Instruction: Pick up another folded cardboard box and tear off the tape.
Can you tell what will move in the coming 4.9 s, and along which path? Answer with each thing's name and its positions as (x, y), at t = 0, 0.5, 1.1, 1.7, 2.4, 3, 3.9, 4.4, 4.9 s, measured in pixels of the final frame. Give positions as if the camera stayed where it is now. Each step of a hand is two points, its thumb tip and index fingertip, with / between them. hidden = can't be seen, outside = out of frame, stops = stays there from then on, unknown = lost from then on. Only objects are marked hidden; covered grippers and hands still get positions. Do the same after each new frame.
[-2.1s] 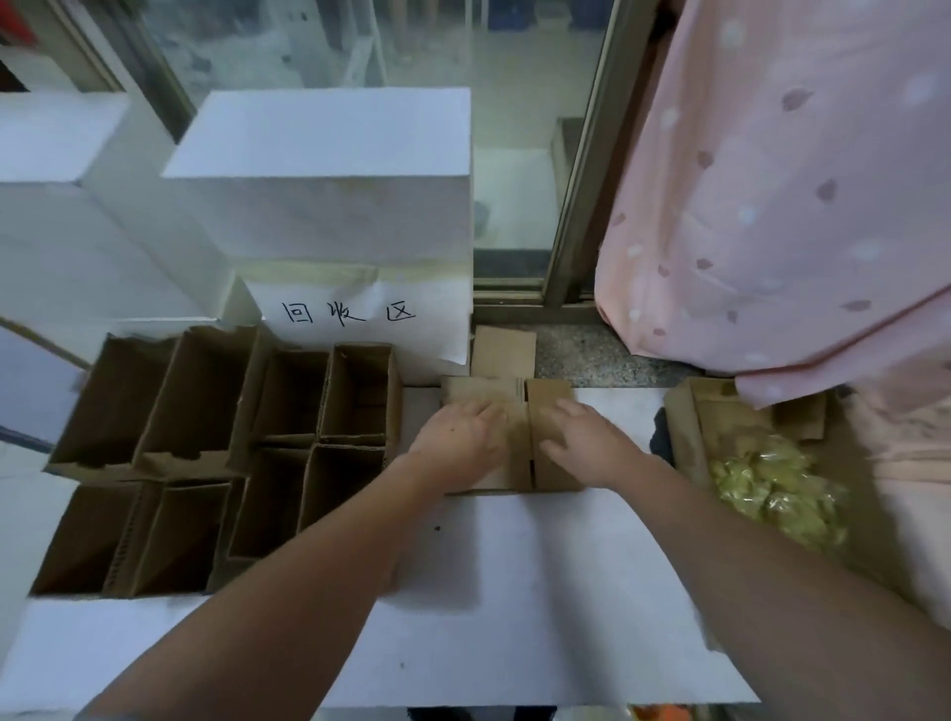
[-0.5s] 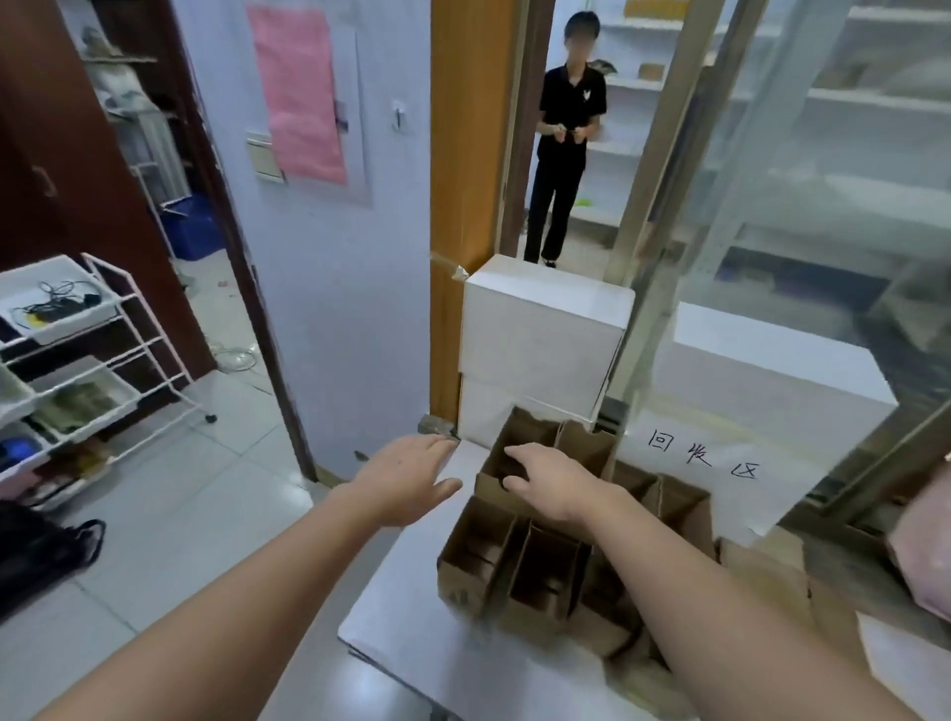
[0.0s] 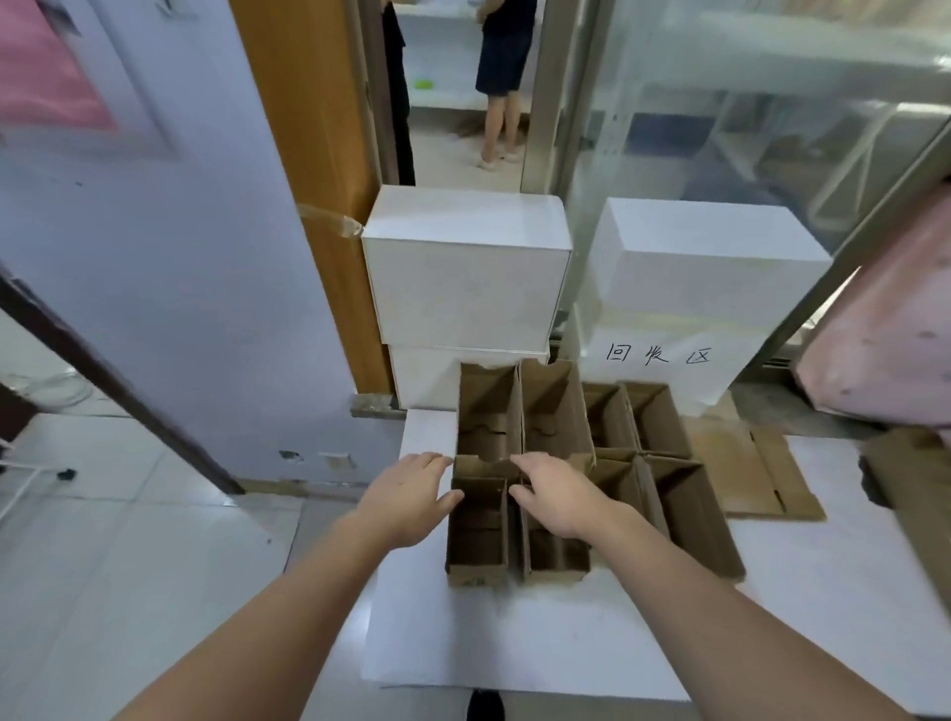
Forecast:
small taped brown cardboard box: (478, 531) (478, 531) (472, 525) (455, 535) (610, 592) (836, 661) (913, 486) (923, 442) outside
left hand: (465, 486)/(452, 452) (450, 506)/(448, 478) (462, 572)/(462, 494) (433, 561)/(444, 493) (593, 590)/(603, 501) (832, 660)/(819, 564) (909, 490)/(892, 429) (950, 473)/(919, 402) outside/(944, 421)
right hand: (515, 485)/(511, 455) (507, 494)/(514, 471) (471, 572)/(518, 530) (469, 588)/(494, 537) (663, 612)/(712, 573) (870, 692)/outside (945, 507)/outside outside outside

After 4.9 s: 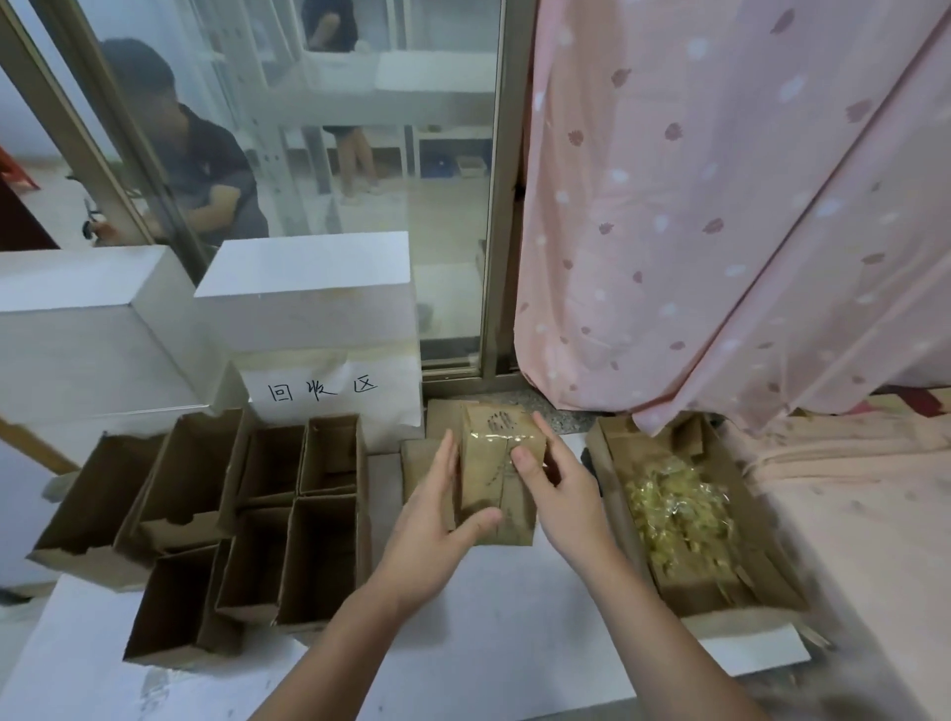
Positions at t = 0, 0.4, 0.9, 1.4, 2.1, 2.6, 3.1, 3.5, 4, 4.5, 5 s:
small taped brown cardboard box: (496, 470) (484, 468) (507, 518) (501, 531) (484, 516) (513, 519) (496, 506) (475, 483) (457, 468) stops
left hand: (503, 509)/(454, 427) (469, 480)/(444, 423) (493, 500)/(484, 446) (506, 505)/(462, 432) (530, 513)/(438, 420) (521, 504)/(480, 430) (504, 498)/(470, 421) (494, 494)/(467, 406) (493, 486)/(437, 388) (496, 476)/(419, 385) (511, 484)/(436, 382)
right hand: (515, 451)/(530, 409) (493, 539)/(500, 446) (525, 500)/(531, 445) (533, 489)/(532, 452) (496, 496)/(500, 446) (520, 461)/(520, 468) (506, 454)/(499, 432) (511, 429)/(501, 432) (457, 459)/(460, 419) (464, 419)/(459, 421) (467, 409)/(480, 430)

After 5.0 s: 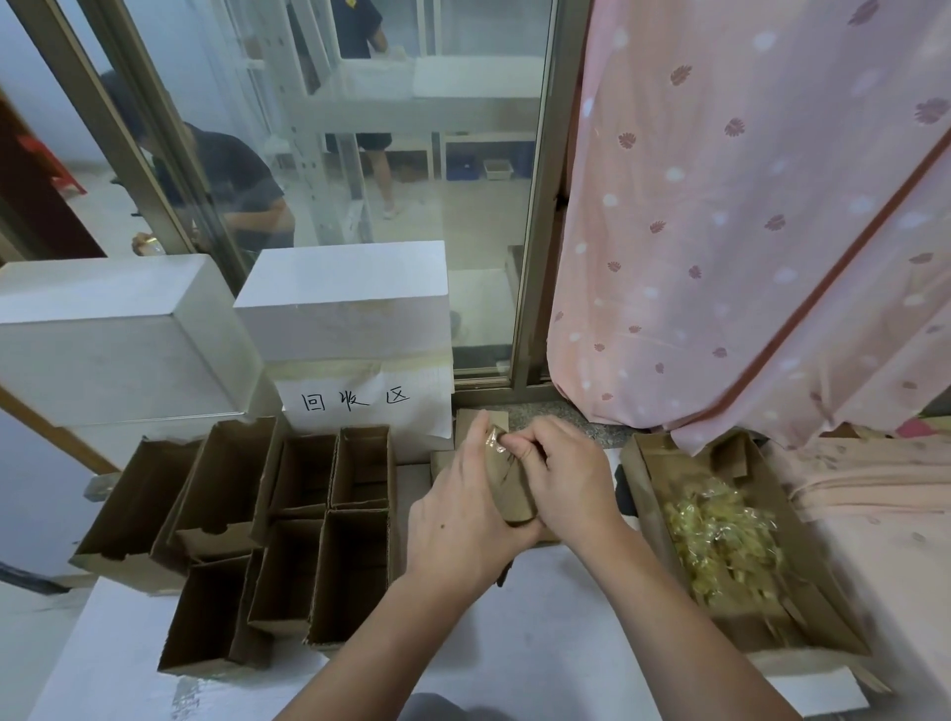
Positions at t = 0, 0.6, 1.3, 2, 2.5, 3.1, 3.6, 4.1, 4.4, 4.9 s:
small taped brown cardboard box: (502, 489) (496, 487) (500, 515) (488, 507) (490, 509) (494, 516) (492, 517) (492, 515) (489, 518) (480, 518)
left hand: (557, 514)/(480, 403) (545, 512)/(477, 410) (514, 510)/(481, 430) (522, 514)/(478, 429) (537, 516)/(484, 432) (539, 527)/(486, 443) (541, 521)/(481, 439) (529, 523)/(479, 442) (532, 531)/(479, 449) (522, 535)/(472, 451)
right hand: (510, 432)/(522, 453) (495, 453)/(490, 424) (500, 484)/(495, 435) (493, 486)/(505, 463) (520, 454)/(517, 464) (524, 456)/(515, 468) (517, 460)/(516, 467) (495, 485)/(502, 468) (507, 464)/(509, 475) (488, 474)/(481, 475)

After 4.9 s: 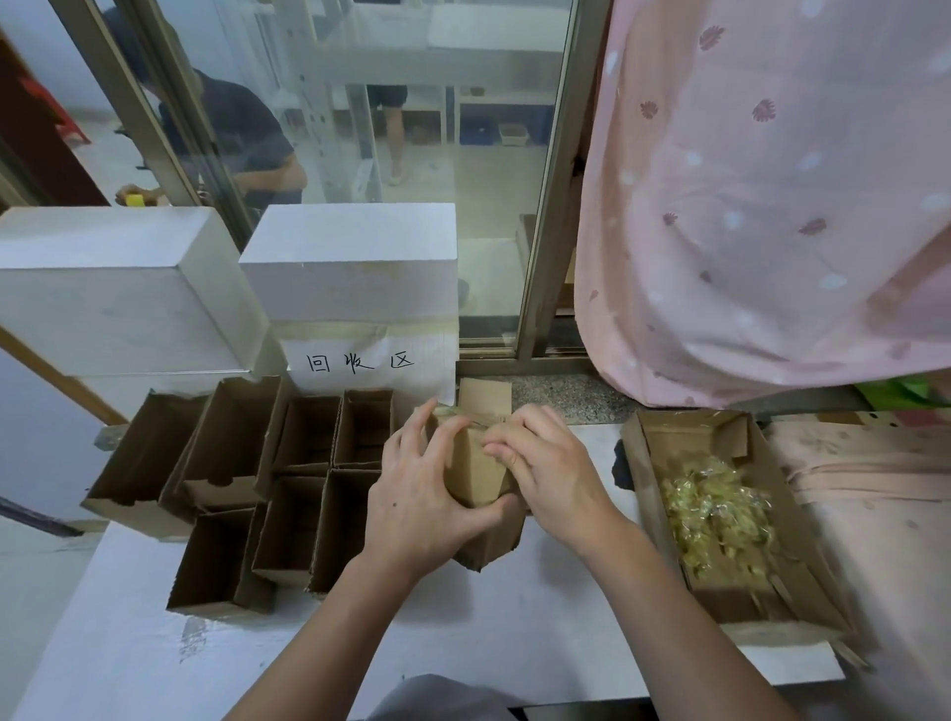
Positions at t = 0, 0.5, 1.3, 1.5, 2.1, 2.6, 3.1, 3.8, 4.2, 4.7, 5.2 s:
small taped brown cardboard box: (480, 482) (474, 478) (461, 483) (460, 484) (446, 474) (439, 465) (452, 463) (439, 429) (436, 425) (437, 426) (443, 436)
left hand: (520, 500)/(475, 417) (511, 501)/(469, 411) (503, 506)/(462, 417) (502, 507)/(461, 417) (496, 500)/(446, 418) (488, 502)/(442, 422) (492, 508)/(458, 415) (475, 472)/(435, 413) (473, 469)/(435, 409) (475, 473)/(438, 415) (481, 489)/(449, 419)
right hand: (490, 440)/(483, 441) (503, 421)/(495, 430) (487, 440)/(482, 448) (481, 441)/(483, 450) (469, 453)/(473, 446) (474, 468)/(471, 457) (504, 437)/(496, 448) (462, 437)/(471, 439) (470, 429)/(467, 424) (470, 441)/(460, 440) (477, 443)/(481, 452)

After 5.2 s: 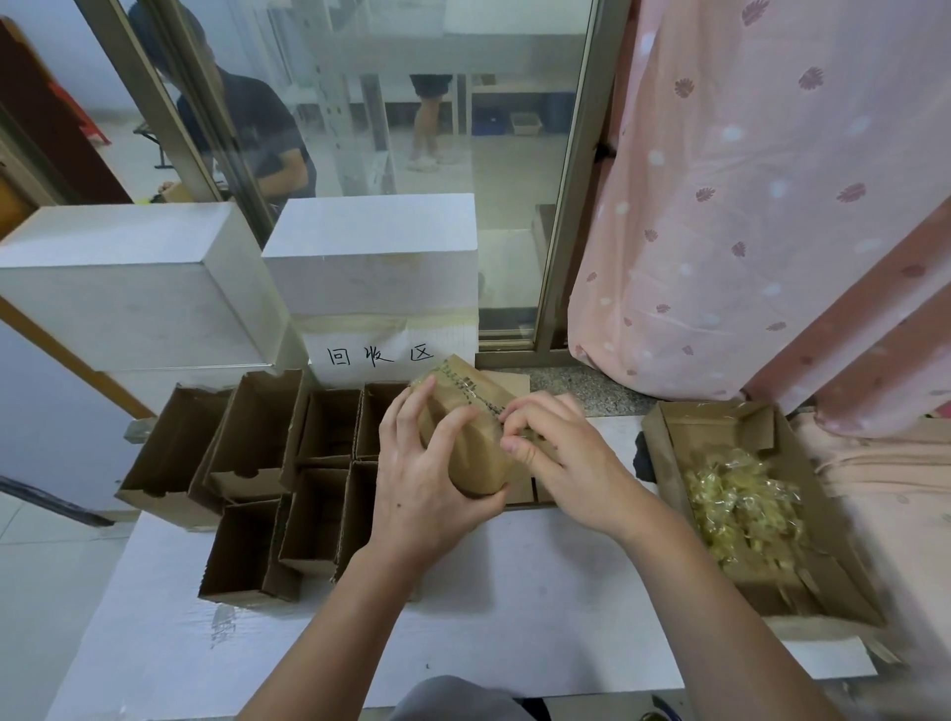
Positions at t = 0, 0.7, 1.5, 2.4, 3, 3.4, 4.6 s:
small taped brown cardboard box: (468, 428) (462, 422) (466, 418) (478, 426) (486, 431) (490, 439) (493, 450)
left hand: (506, 482)/(473, 412) (497, 466)/(465, 411) (497, 467)/(464, 403) (520, 476)/(482, 396) (518, 466)/(480, 382) (518, 468)/(480, 385) (511, 480)/(476, 394)
right hand: (504, 435)/(507, 444) (505, 442)/(510, 448) (520, 431)/(520, 435) (529, 420)/(521, 419) (529, 415)/(520, 402) (539, 407)/(530, 402) (544, 399)/(538, 399)

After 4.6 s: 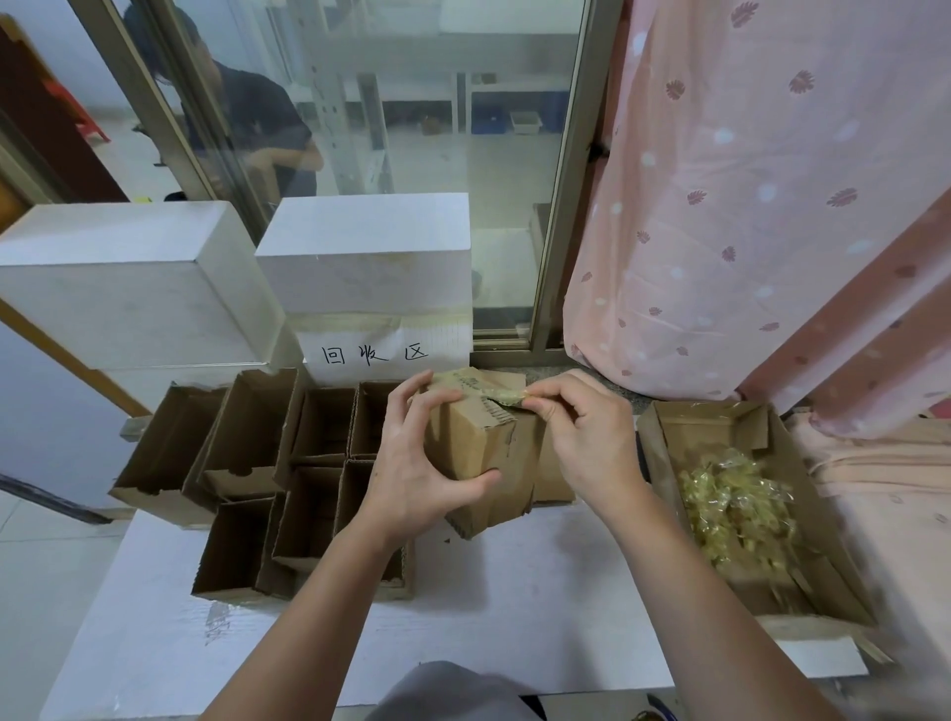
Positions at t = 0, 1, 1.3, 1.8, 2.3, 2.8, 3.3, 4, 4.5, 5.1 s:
small taped brown cardboard box: (483, 449) (498, 427) (489, 450) (495, 460) (494, 471) (491, 467) (486, 458) (480, 460) (482, 473) (497, 470)
left hand: (500, 479)/(467, 393) (530, 469)/(471, 384) (503, 461)/(468, 393) (516, 481)/(483, 402) (513, 490)/(485, 410) (502, 486)/(476, 409) (484, 488)/(459, 409) (487, 510)/(469, 431) (487, 522)/(461, 442) (499, 516)/(471, 434)
right hand: (534, 399)/(528, 398) (488, 427)/(483, 393) (489, 442)/(475, 390) (492, 414)/(482, 406) (486, 427)/(503, 407) (497, 429)/(481, 412) (546, 416)/(529, 406) (506, 448)/(522, 449) (509, 448)/(498, 442) (558, 425)/(564, 428)

